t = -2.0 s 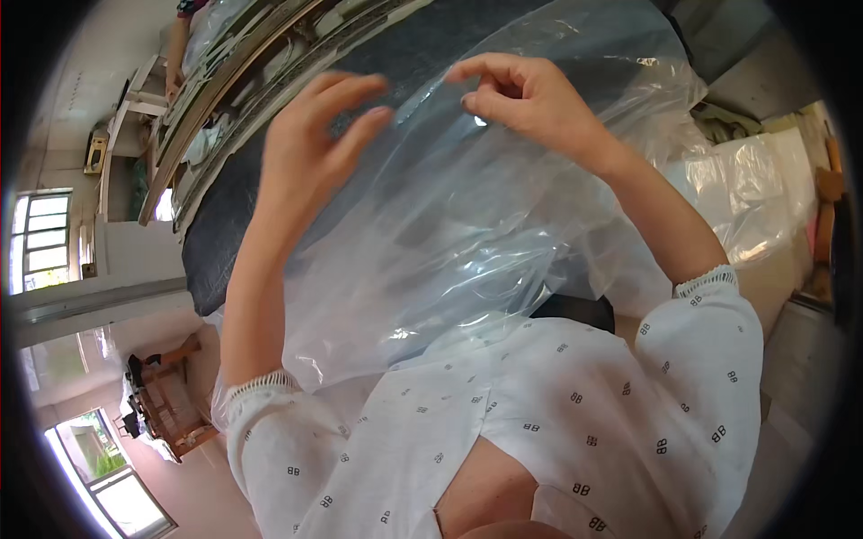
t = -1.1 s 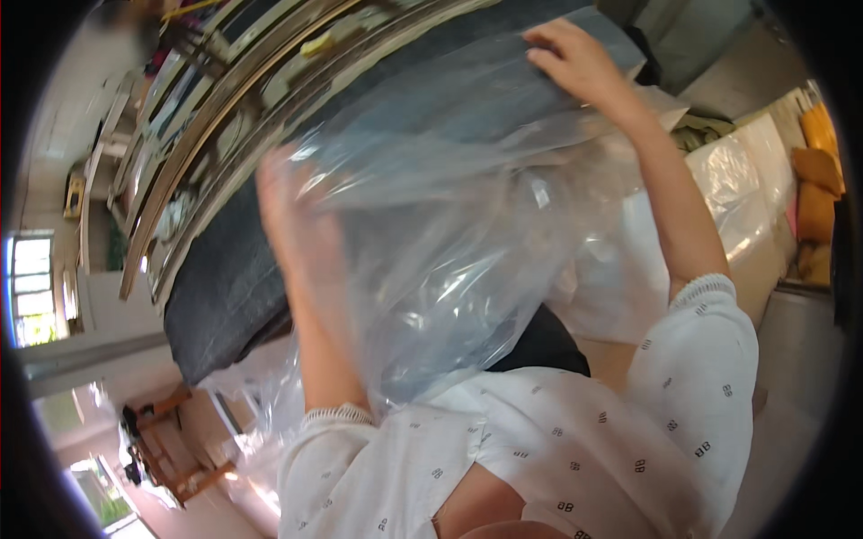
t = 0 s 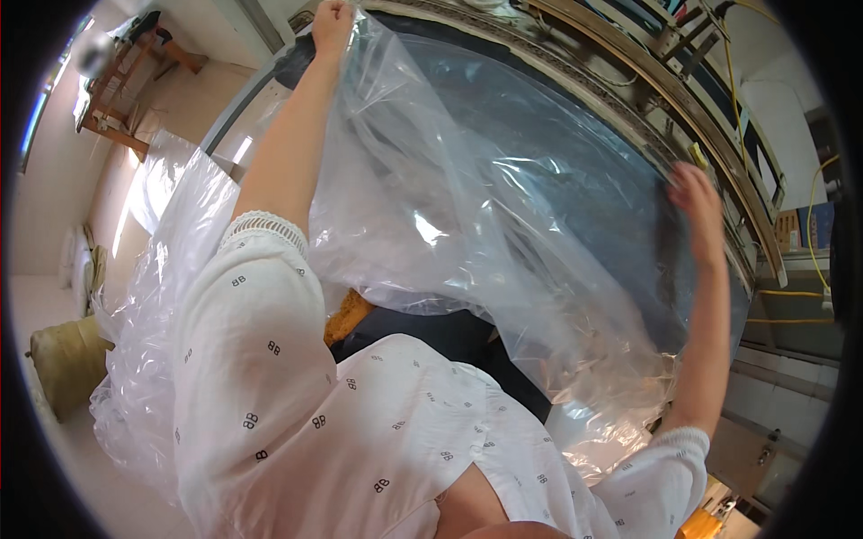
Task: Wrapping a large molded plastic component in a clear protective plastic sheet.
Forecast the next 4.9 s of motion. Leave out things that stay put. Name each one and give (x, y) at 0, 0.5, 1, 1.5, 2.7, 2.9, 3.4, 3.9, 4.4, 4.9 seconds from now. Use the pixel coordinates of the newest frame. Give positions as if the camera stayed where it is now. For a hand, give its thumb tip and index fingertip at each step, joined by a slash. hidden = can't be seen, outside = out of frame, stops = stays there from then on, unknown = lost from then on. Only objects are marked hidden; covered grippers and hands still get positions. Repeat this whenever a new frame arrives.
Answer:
large clear plastic sheet: (485, 222) (464, 229) (529, 288) (602, 302) (574, 281) (548, 269) (551, 291) (543, 232) (536, 218) (529, 204)
left hand: (349, 7)/(342, 8) outside/(360, 1) outside (323, 5)/(315, 5) (255, 26)/(249, 26) (224, 32)/(225, 32) (169, 83)/(174, 73) outside outside outside
right hand: (695, 176)/(683, 169) (539, 383)/(524, 368) (614, 467)/(629, 452) (762, 411)/(770, 437) (721, 333)/(732, 327) (694, 315)/(708, 298) (710, 283)/(715, 275) (769, 308)/(770, 307) (755, 290)/(753, 291) (763, 292)/(758, 297)

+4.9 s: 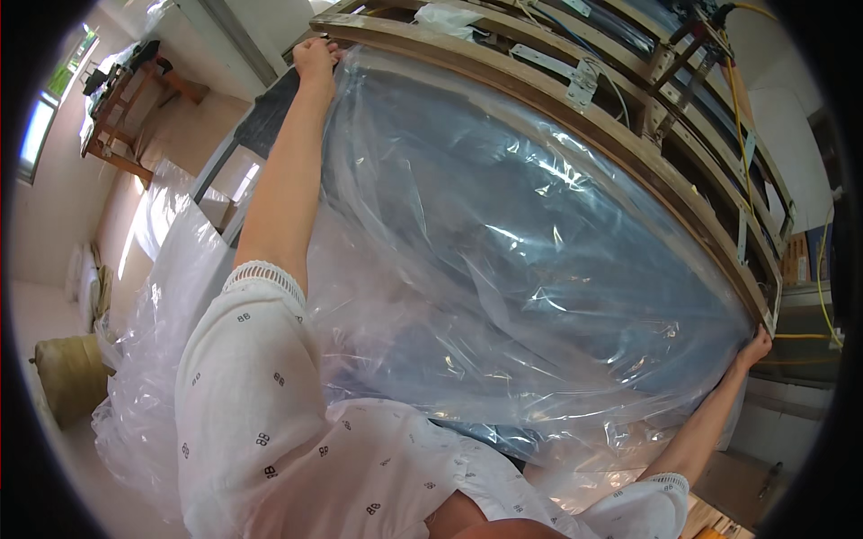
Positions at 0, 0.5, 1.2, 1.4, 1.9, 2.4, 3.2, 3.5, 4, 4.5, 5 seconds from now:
large clear plastic sheet: (499, 263) (501, 263) (494, 300) (536, 317) (586, 361) (589, 355) (558, 381) (564, 361) (530, 277) (534, 275) (547, 276)
left hand: (331, 40)/(329, 40) (356, 42)/(356, 55) (198, 98)/(199, 96) (233, 61)/(223, 54) (512, 156)/(505, 154) (449, 142)/(445, 144) (306, 263)/(311, 255) (264, 166)/(271, 155) (401, 40)/(393, 41) (419, 42)/(394, 45) (409, 41)/(396, 42)
right hand: (765, 328)/(760, 333) (770, 335)/(761, 332) (694, 390)/(713, 373) (690, 402)/(711, 385) (703, 417)/(717, 404) (728, 343)/(732, 346) (714, 332)/(726, 327) (748, 322)/(744, 321) (737, 285)/(736, 286) (737, 285)/(746, 299) (745, 287)/(741, 298)

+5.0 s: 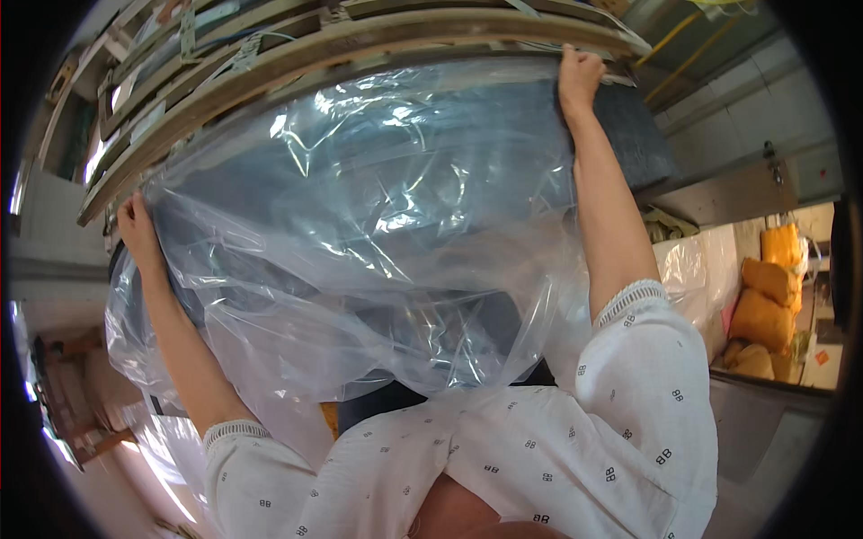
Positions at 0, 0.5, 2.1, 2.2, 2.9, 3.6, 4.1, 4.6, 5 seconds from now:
large clear plastic sheet: (371, 229) (380, 278) (314, 196) (390, 237) (445, 199) (510, 213) (562, 214) stops
large clear plastic sheet: hidden (622, 300) (622, 300) (622, 300) (622, 300) (622, 300) (597, 314) (619, 332) (721, 394)
left hand: (140, 198)/(138, 205) (157, 284)/(132, 266) unknown
right hand: (552, 47)/(561, 58) (552, 102)/(551, 105) (575, 285)/(569, 279) (614, 287)/(609, 278) (609, 126)/(637, 97) (674, 151)/(666, 151) (587, 295)/(593, 302) (688, 385)/(691, 383) (624, 375)/(626, 362)

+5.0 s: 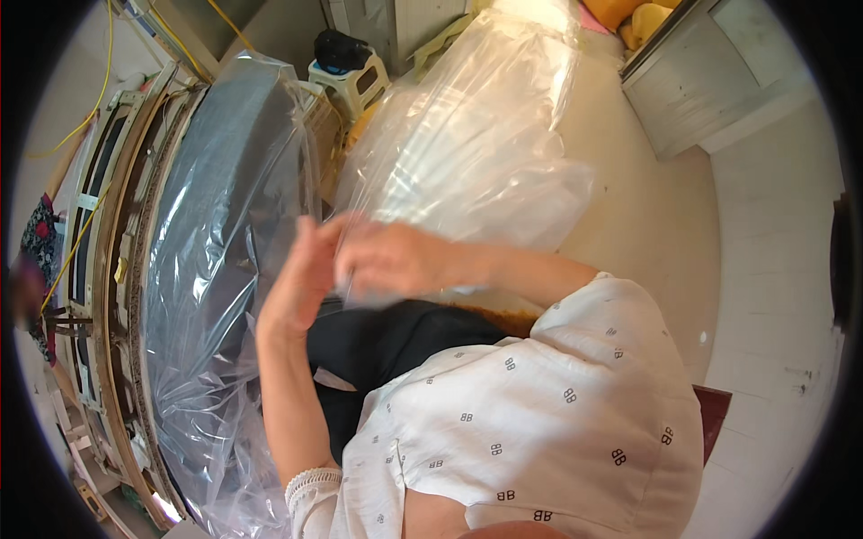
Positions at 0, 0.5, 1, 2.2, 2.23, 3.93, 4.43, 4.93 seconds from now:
large clear plastic sheet: (465, 168) (376, 175) (198, 514) (261, 529) (259, 531) (267, 508) (269, 419) (250, 368)
left hand: (316, 220)/(362, 220) (194, 218)/(194, 209) (154, 490)/(144, 481) (189, 514)/(192, 509) (188, 515)/(192, 510) (215, 537)/(219, 538) outside outside
right hand: (358, 293)/(348, 282) outside outside (213, 451)/(185, 455) (212, 449)/(189, 454) (279, 340)/(287, 331) (367, 97)/(368, 95) (206, 163)/(200, 158)

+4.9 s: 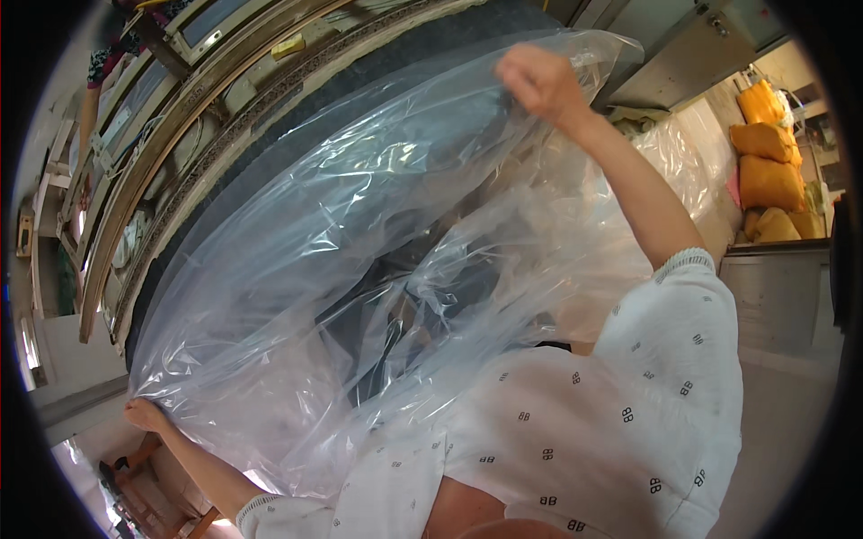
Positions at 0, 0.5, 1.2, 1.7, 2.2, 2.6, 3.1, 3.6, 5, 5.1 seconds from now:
large clear plastic sheet: (391, 269) (386, 272) (391, 277) (378, 285) (372, 285) (377, 287) (325, 271) (311, 258) (359, 254) (359, 243)
left hand: (129, 401)/(129, 403) (135, 405)/(135, 406) (136, 405)/(136, 407) (141, 442)/(144, 436) (134, 455)/(133, 448) (156, 480)/(153, 473) (123, 317)/(126, 319) (123, 302)/(125, 308) (125, 399)/(113, 387) (146, 322)/(143, 311)
right hand: (513, 64)/(508, 52) (491, 81)/(491, 69) (496, 87)/(489, 85) (491, 117)/(492, 104) (458, 69)/(459, 69) (437, 56)/(438, 51) outside outside (481, 71)/(480, 44) (492, 43)/(493, 22)

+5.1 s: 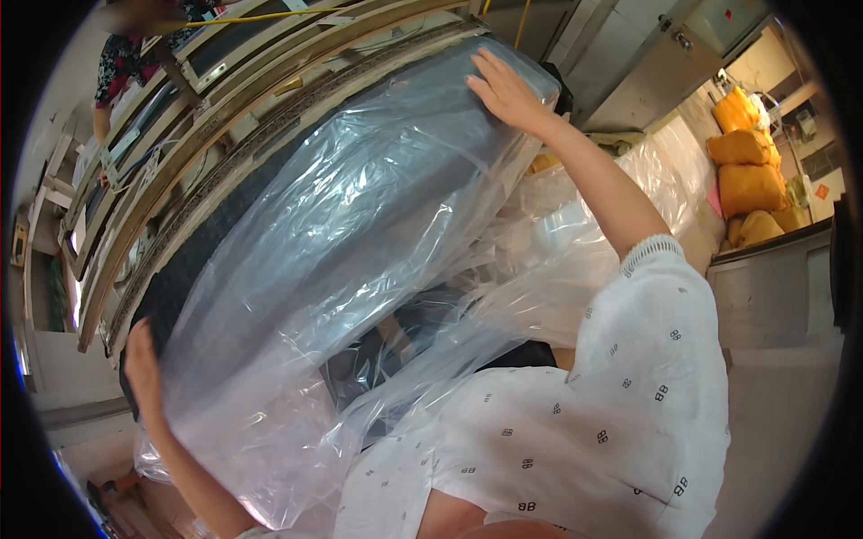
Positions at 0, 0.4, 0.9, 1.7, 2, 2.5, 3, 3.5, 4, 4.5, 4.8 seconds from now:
large clear plastic sheet: (357, 269) (379, 254) (415, 262) (371, 267) (373, 276) (389, 301) (333, 286) (317, 276) (309, 277) (313, 295) (311, 312)
left hand: (144, 340)/(140, 329) (171, 344)/(170, 348) (227, 456)/(218, 456) (154, 410)/(160, 407) (172, 446)/(174, 440) (256, 479)/(253, 477) (117, 396)/(119, 392) (119, 302)/(118, 306) (113, 323)/(116, 325) (115, 341)/(110, 340) (221, 224)/(217, 222)
right hand: (475, 83)/(475, 63) (464, 101)/(465, 80) (472, 69)/(473, 58) (428, 62)/(431, 57) (421, 76)/(426, 65) (425, 85)/(429, 72) (412, 29)/(412, 32) (412, 44)/(418, 44) (434, 25)/(443, 31) (438, 64)/(440, 56) (516, 42)/(516, 21)

